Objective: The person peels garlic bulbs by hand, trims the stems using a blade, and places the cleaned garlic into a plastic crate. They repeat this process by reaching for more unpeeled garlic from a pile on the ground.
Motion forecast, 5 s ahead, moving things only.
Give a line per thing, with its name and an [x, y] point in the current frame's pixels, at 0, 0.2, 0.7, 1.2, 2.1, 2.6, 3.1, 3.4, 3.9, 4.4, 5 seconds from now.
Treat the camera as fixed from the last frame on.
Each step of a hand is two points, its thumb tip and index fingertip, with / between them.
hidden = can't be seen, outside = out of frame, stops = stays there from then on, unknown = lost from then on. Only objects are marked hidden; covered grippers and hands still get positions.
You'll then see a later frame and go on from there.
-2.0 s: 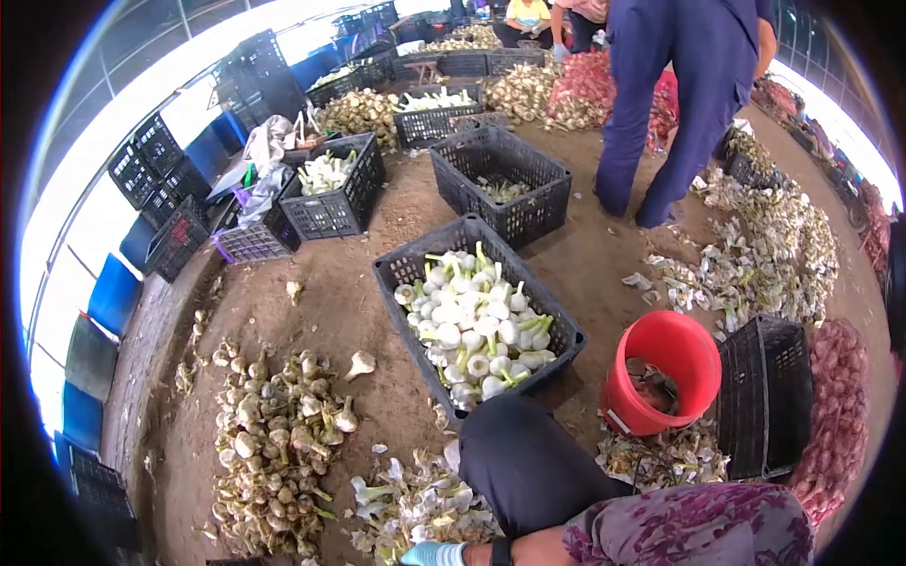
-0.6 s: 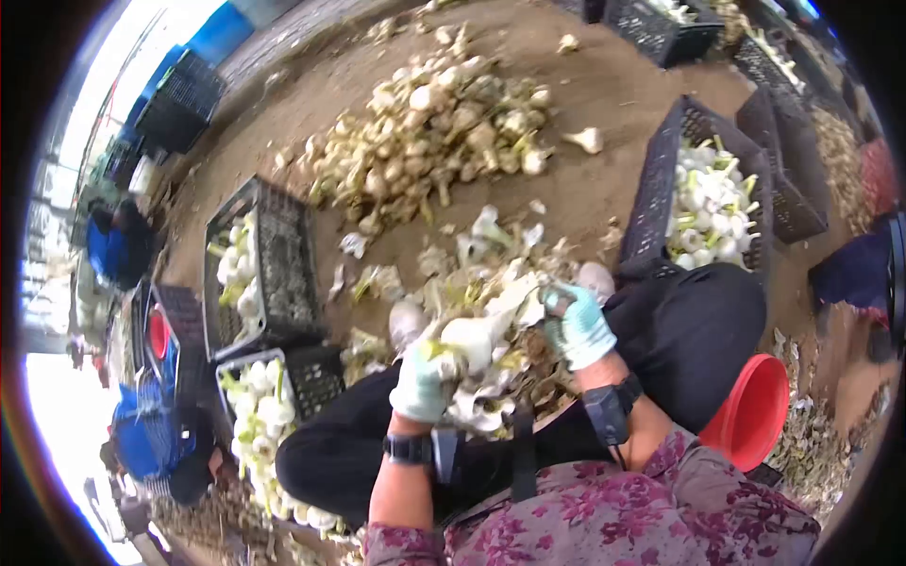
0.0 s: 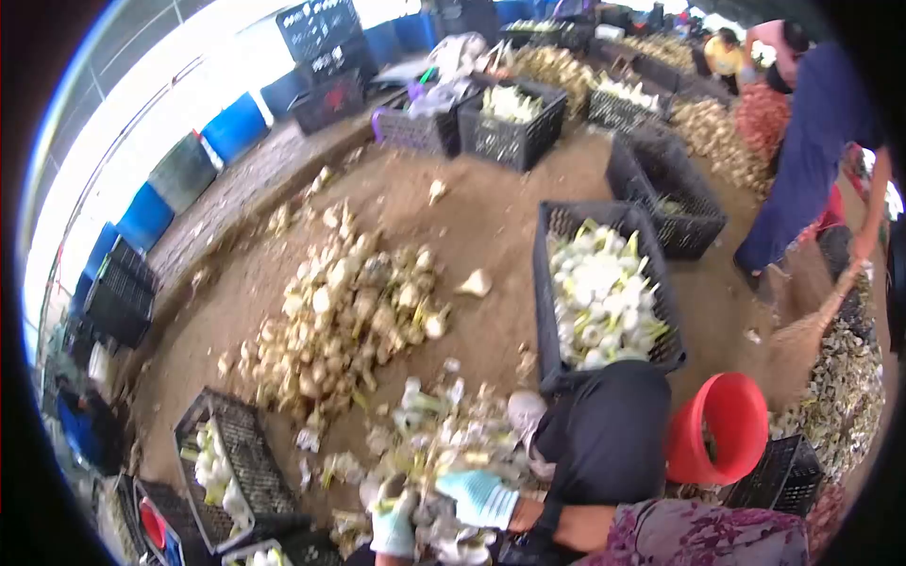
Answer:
small metal blade: [455, 473] [449, 480] [433, 497] [444, 473] [458, 427] [449, 475] [442, 473] [451, 472] [449, 465] [459, 456] [432, 523]
garlic bulb: hidden hidden hidden hidden [443, 419] [433, 486] [405, 479] [408, 484] [409, 511] [401, 502] [388, 514]
left hand: [411, 494]/[404, 478] [383, 487]/[387, 485] [355, 482]/[384, 463] [289, 393]/[300, 382] [456, 427]/[436, 397] [442, 497]/[423, 464] [377, 483]/[408, 470] [378, 486]/[393, 469] [395, 527]/[396, 488] [373, 500]/[383, 483] [369, 505]/[384, 494]
right hand: [451, 500]/[438, 489] [448, 487]/[442, 480] [434, 501]/[420, 488] [443, 472]/[447, 469] [453, 415]/[459, 416] [448, 472]/[446, 469] [438, 470]/[431, 461] [442, 470]/[430, 466] [442, 452]/[428, 432] [458, 458]/[453, 457] [426, 519]/[416, 508]

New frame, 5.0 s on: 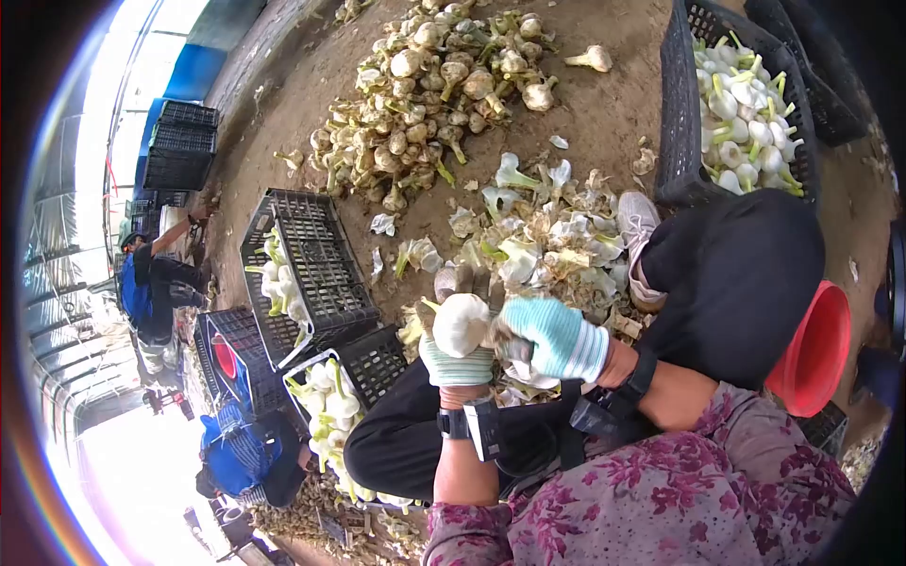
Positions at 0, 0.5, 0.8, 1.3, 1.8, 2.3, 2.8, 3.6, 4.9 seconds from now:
small metal blade: [515, 347] [520, 332] [528, 316] [540, 290] [551, 266] [533, 302] [556, 262] [574, 223] [539, 294]
garlic bulb: [462, 324] [473, 314] [495, 321] [505, 324] [489, 325] [501, 304] [263, 301] hidden hidden
garlic bulb: [538, 96] [538, 96] [538, 96] [538, 96] [538, 96] [538, 96] [538, 96] [542, 110] [480, 305]
left hand: [439, 311]/[460, 295] [432, 294]/[469, 271] [473, 298]/[481, 288] [509, 327]/[495, 335] [494, 327]/[484, 335] [500, 315]/[492, 313] [270, 290]/[254, 297] [550, 113]/[532, 96] [436, 297]/[488, 283]
right hand: [509, 339]/[500, 322] [508, 324]/[516, 302] [555, 306]/[526, 281] [528, 321]/[514, 298] [541, 261]/[540, 267] [524, 294]/[512, 294] [551, 259]/[541, 250] [573, 218]/[568, 210] [530, 287]/[523, 277]

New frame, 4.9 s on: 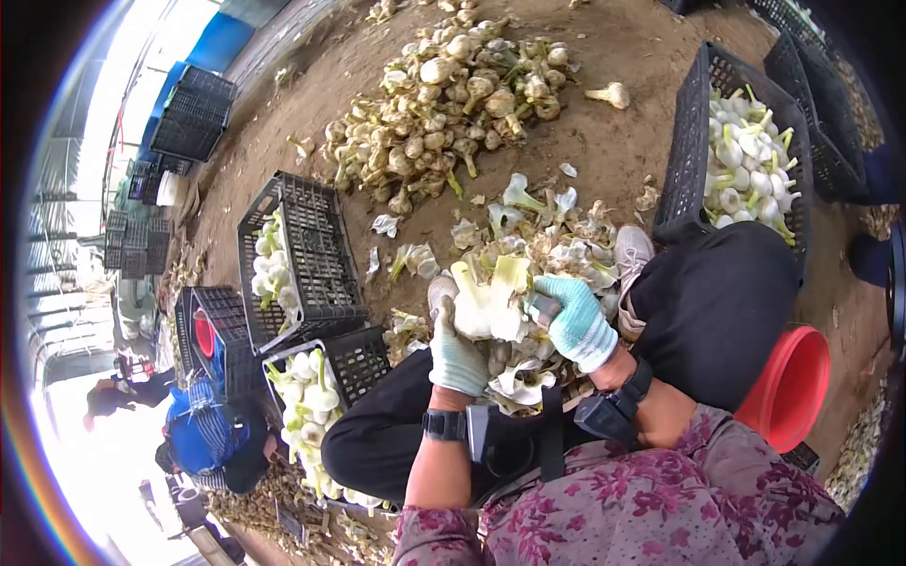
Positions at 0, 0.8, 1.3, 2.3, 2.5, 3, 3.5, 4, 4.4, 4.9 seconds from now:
small metal blade: [541, 307] [531, 315] [525, 321] [526, 305] [541, 280] [571, 248] [572, 239] [532, 309] [519, 337] [503, 408]
garlic bulb: [481, 311] [506, 343] [493, 296] [244, 268] hidden hidden hidden hidden hidden hidden
garlic bulb: [614, 95] [614, 95] [614, 95] [614, 95] [614, 95] [620, 94] [546, 244] [499, 330] [478, 344] [445, 392]
left hand: [442, 297]/[492, 291] [489, 375]/[503, 304] [477, 311]/[472, 288] [259, 276]/[276, 246] [382, 148]/[403, 140] [629, 99]/[610, 86] [545, 241]/[544, 210] [484, 336]/[495, 290] [492, 368]/[441, 325] [385, 383]/[428, 354]
right hand: [534, 299]/[528, 289] [554, 270]/[552, 230] [521, 314]/[522, 296] [530, 305]/[520, 290] [534, 272]/[534, 265] [567, 243]/[563, 237] [567, 224]/[562, 237] [523, 305]/[525, 302] [514, 336]/[514, 322] [486, 410]/[472, 402]

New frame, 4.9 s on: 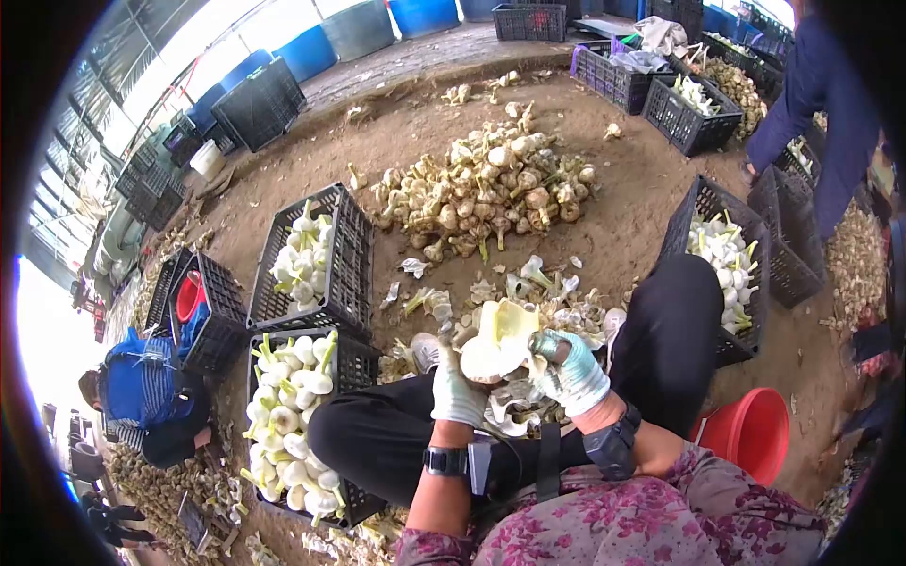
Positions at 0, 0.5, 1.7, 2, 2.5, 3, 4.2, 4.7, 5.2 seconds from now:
small metal blade: [549, 347] [540, 357] [533, 355] [531, 329] [529, 304] [532, 328] hidden hidden [551, 315]
garlic bulb: [486, 357] [476, 374] [483, 315] [482, 305] [482, 296] hidden hidden hidden hidden
left hand: [437, 336]/[477, 325] [467, 366]/[469, 348] [446, 299]/[476, 298] [450, 291]/[473, 293] [449, 276]/[474, 283] [431, 239]/[418, 230] unknown
right hand: [538, 346]/[524, 343] [533, 348]/[523, 353] [525, 350]/[522, 344] [550, 318]/[556, 286] [529, 298]/[527, 300] [531, 325]/[529, 326] unknown

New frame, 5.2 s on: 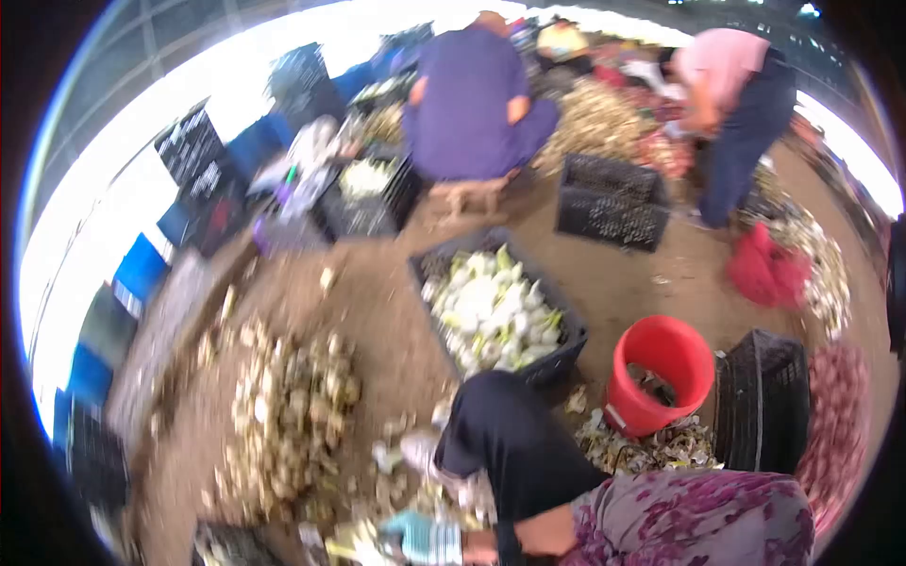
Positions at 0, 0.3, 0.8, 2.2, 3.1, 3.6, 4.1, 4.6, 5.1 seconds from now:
small metal blade: [389, 541] [397, 546] [381, 523] [395, 524] [397, 520] [407, 533] [405, 530] [396, 512] [400, 515]
garlic bulb: hidden [319, 508] [319, 508] [319, 508] [412, 535] [413, 548] [418, 548] [392, 535] [392, 538]
left hand: [362, 564]/[362, 549] [358, 557]/[361, 550] [323, 562]/[342, 533] [302, 523]/[290, 524] [409, 530]/[379, 518] [404, 551]/[372, 526] [399, 546]/[385, 530] [372, 536]/[354, 530] [370, 543]/[357, 531]
right hand: [391, 538]/[387, 537] [390, 546]/[386, 541] [370, 527]/[360, 516] [389, 522]/[389, 525] [388, 520]/[395, 514] [401, 534]/[398, 527] [402, 529]/[399, 526] [391, 511]/[395, 510] [395, 509]/[391, 513]

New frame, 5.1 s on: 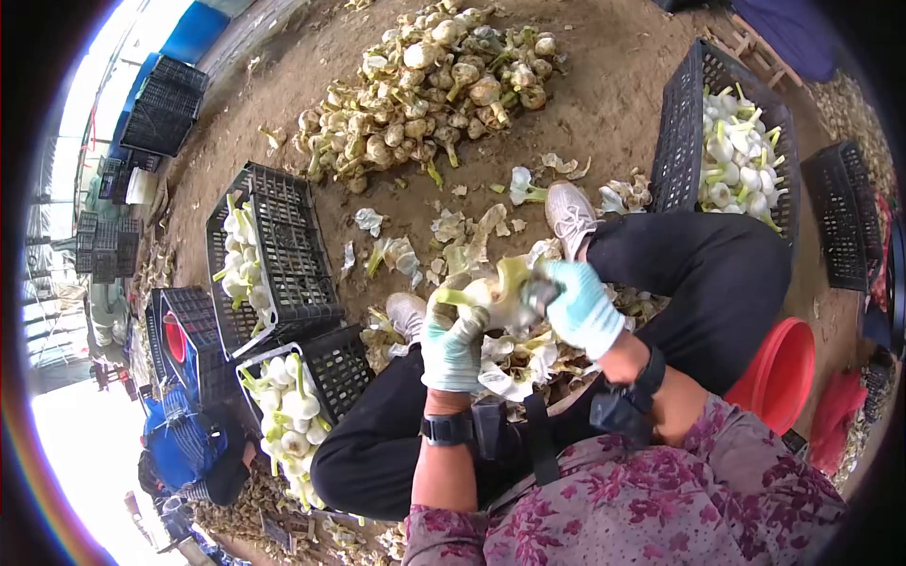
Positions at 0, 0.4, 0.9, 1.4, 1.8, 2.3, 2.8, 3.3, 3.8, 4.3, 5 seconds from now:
small metal blade: [538, 293] [534, 309] [516, 335] outside [359, 278] [361, 205] [362, 183] [403, 168] [435, 158] [476, 181] hidden
garlic bulb: [484, 300] [494, 325] [467, 324] [269, 402] [229, 203] [201, 211] [345, 194] hidden hidden hidden hidden
garlic bulb: hidden hidden hidden hidden hidden hidden hidden hidden [399, 178] [445, 190] [386, 189]
left hand: [483, 314]/[466, 276] [491, 337]/[486, 292] [466, 340]/[461, 280] unknown
right hand: [540, 282]/[528, 282] [521, 291]/[508, 270] [495, 341]/[490, 294] outside [174, 334]/[168, 273] [395, 197]/[384, 175] [359, 183]/[356, 168] [432, 200]/[418, 199] [427, 161]/[420, 154] [469, 179]/[466, 170] [392, 170]/[400, 171]

